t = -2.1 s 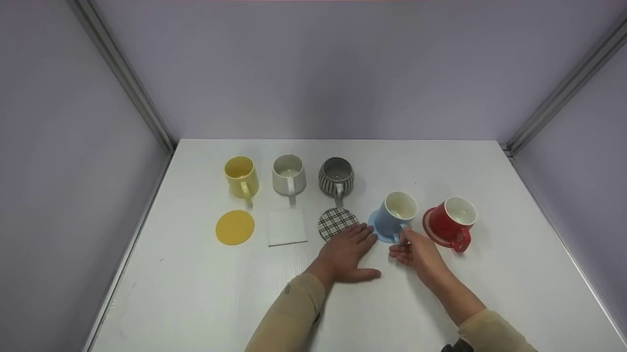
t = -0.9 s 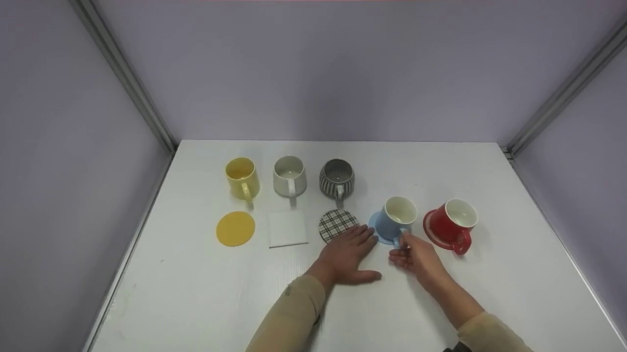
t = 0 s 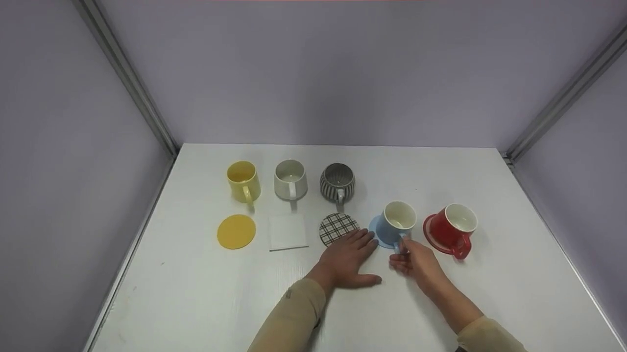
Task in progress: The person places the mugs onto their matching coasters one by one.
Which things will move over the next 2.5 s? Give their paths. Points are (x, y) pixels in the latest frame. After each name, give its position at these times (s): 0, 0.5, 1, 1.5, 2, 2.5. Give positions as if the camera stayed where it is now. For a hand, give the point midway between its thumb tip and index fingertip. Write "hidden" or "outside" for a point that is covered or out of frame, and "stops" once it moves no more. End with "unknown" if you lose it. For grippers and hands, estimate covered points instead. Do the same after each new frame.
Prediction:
left hand: (379, 259) (378, 259) (378, 259) (378, 259) (377, 258) (358, 247)

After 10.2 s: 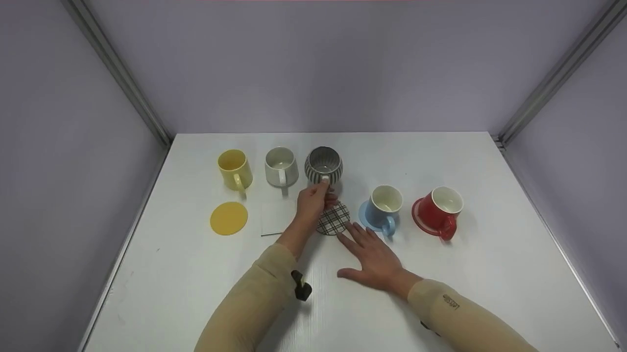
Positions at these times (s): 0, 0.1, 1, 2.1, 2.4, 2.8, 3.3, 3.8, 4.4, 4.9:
dark gray striped mug: hidden (323, 168) (327, 182) (328, 200) (330, 203) (330, 205) stops

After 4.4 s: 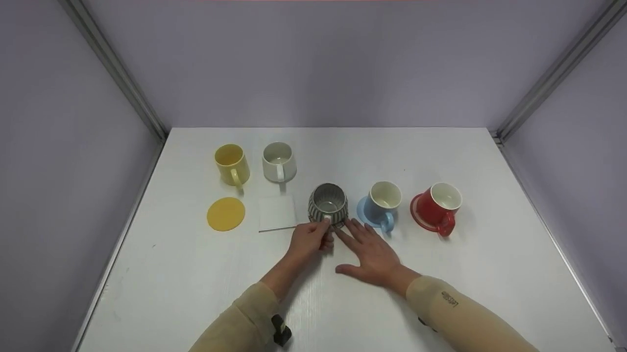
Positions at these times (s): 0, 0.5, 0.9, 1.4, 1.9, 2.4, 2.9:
left hand: (329, 228) (333, 231) (334, 231) (320, 226) (288, 213) (271, 199) (261, 193)

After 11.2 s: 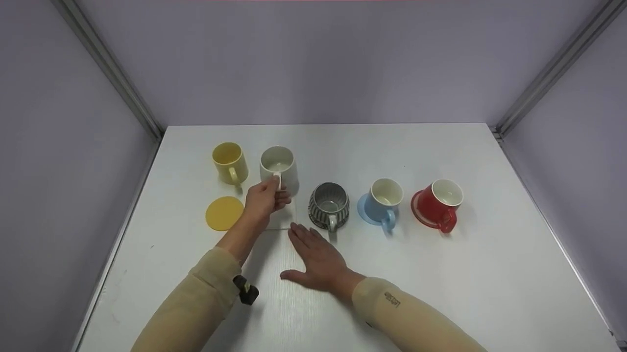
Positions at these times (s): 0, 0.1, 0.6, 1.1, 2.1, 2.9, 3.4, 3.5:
white mug: hidden (278, 170) (277, 173) (276, 180) (273, 193) (276, 197) stops

